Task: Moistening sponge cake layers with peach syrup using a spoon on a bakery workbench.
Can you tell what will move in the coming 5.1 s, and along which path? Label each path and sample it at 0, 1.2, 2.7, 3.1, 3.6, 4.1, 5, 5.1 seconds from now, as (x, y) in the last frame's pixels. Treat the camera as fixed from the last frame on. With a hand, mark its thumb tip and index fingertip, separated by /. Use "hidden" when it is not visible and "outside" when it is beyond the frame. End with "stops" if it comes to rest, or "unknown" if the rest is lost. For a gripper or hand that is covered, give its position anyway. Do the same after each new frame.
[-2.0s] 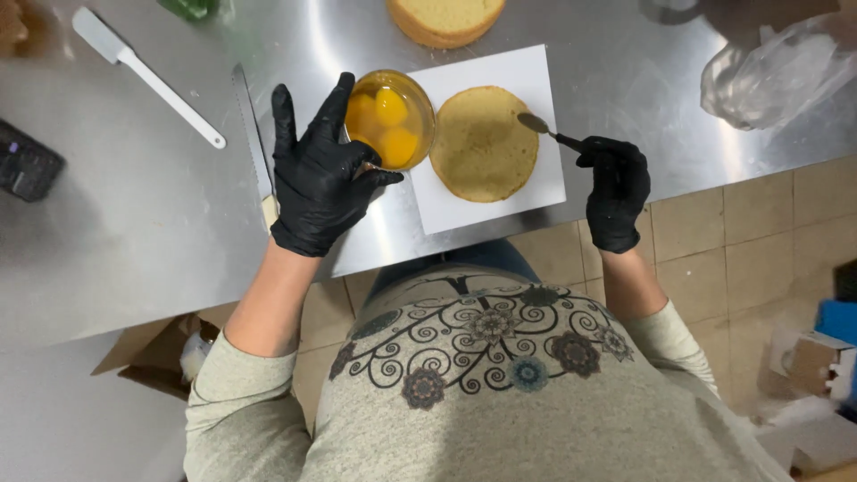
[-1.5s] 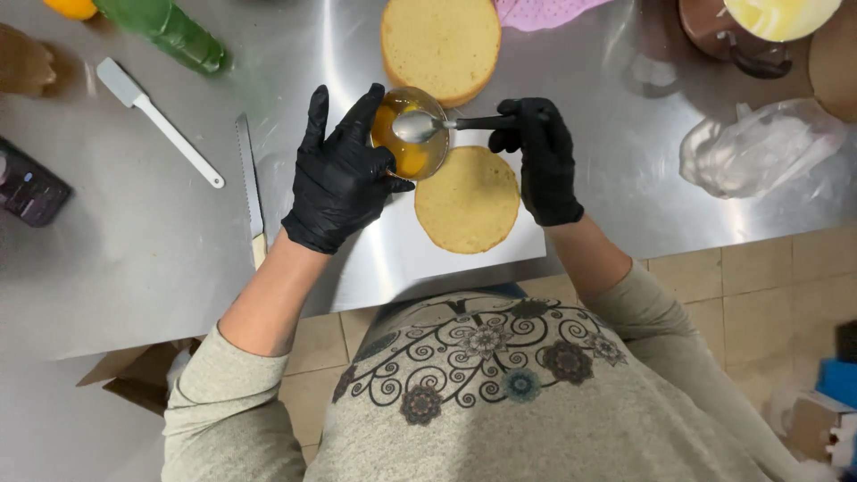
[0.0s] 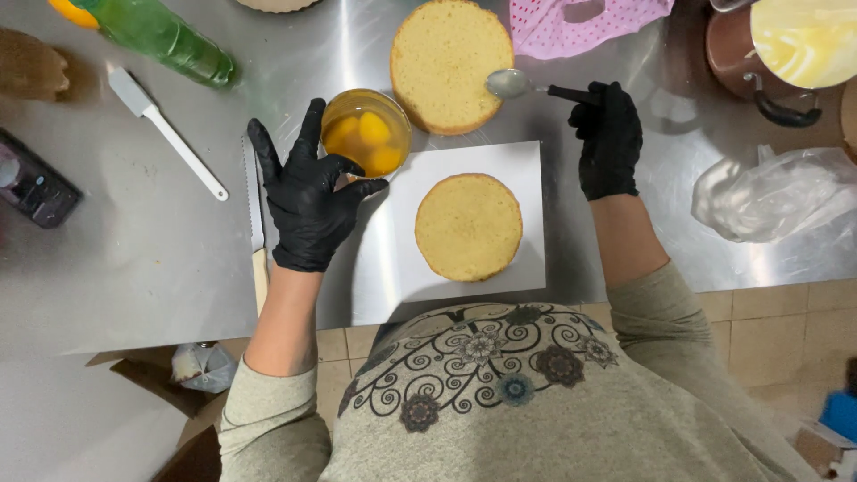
metal spoon with black handle: (550, 90) (450, 44) (479, 79) (537, 96) (517, 107) (464, 84) (489, 3) (500, 5)
open can of peaches in syrup: (364, 135) (352, 161) (384, 112) (363, 119) (347, 133) (334, 144) (338, 138) (340, 137)
left hand: (382, 180)/(353, 172) (369, 207)/(340, 202) (388, 164)/(365, 152) (373, 162)/(350, 154) (367, 175)/(335, 169) (351, 176)/(322, 176) (356, 177)/(324, 175) (359, 178)/(326, 174)
right hand: (613, 88)/(593, 88) (498, 40)/(491, 34) (559, 65)/(530, 68) (604, 88)/(585, 86) (587, 96)/(568, 95) (526, 70)/(508, 68) outside outside

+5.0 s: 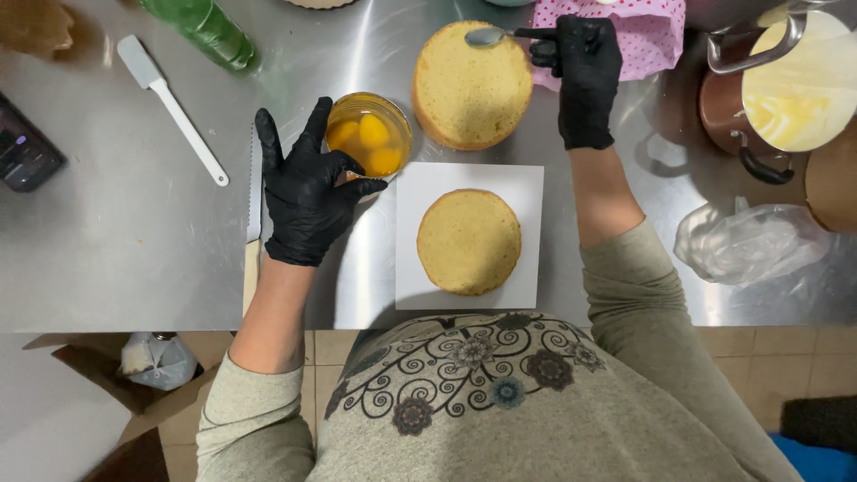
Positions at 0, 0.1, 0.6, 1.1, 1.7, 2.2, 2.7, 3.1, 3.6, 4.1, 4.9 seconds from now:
metal spoon with black handle: (520, 32) (532, 36) (442, 126) (445, 123) (540, 70) (514, 57) (531, 96) (465, 124) (435, 134) (515, 84) (515, 97)
open can of peaches in syrup: (367, 138) (369, 137) (403, 135) (409, 130) (388, 120) (370, 136) (372, 136) (400, 137) (408, 140) (392, 123) (383, 142)
left hand: (378, 178)/(347, 172) (381, 179)/(350, 172) (400, 184)/(380, 167) (410, 180)/(390, 157) (397, 154)/(368, 154) (385, 177)/(358, 174) (383, 176)/(355, 176) (402, 181)/(376, 173) (412, 189)/(394, 157) (400, 163)/(375, 161) (374, 171)/(353, 166)
right hand: (569, 25)/(569, 28) (591, 36)/(589, 35) (512, 107)/(485, 107) (513, 100)/(486, 108) (611, 74)/(584, 73) (578, 64)/(556, 60) (600, 92)/(578, 90) (565, 104)/(530, 100) (501, 113)/(475, 118) (588, 80)/(558, 84) (574, 99)/(552, 94)

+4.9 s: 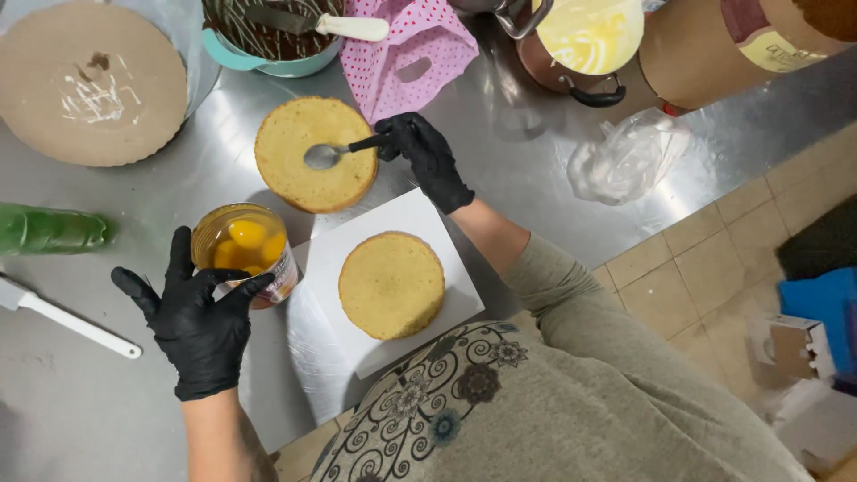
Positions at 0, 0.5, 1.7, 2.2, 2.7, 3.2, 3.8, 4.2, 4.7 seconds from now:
metal spoon with black handle: (351, 146) (359, 135) (307, 204) (363, 141) (396, 118) (390, 123) (296, 224) (303, 209) (354, 147)
open can of peaches in syrup: (245, 249) (249, 244) (269, 228) (246, 229) (239, 239) (240, 237) (267, 238) (260, 235) (243, 228)
left hand: (250, 278)/(227, 285) (259, 271)/(236, 280) (293, 272)/(269, 271) (277, 263)/(245, 273) (275, 277)/(240, 279) (277, 275)/(245, 277) (293, 277)/(267, 279) (291, 274)/(261, 277) (279, 266)/(251, 269)
right hand: (401, 123)/(383, 127) (432, 116)/(404, 115) (360, 156)/(338, 171) (423, 108)/(401, 119) (453, 107)/(438, 103) (449, 114)/(434, 109) (331, 187)/(316, 196) (356, 169)/(339, 181) (416, 116)/(394, 127)

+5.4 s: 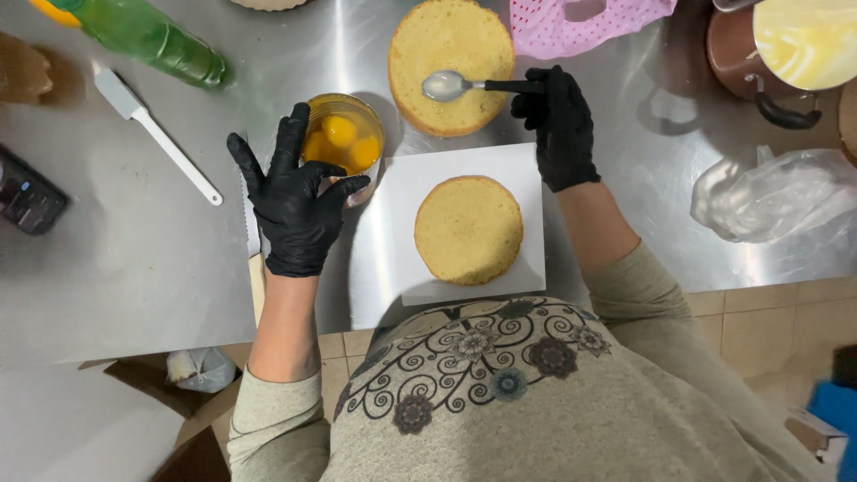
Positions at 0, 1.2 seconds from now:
metal spoon with black handle: (486, 84) (447, 70)
open can of peaches in syrup: (340, 139) (329, 123)
left hand: (357, 185)/(339, 176) (357, 160)/(327, 161)
right hand: (556, 80)/(537, 76) (531, 79)/(512, 64)

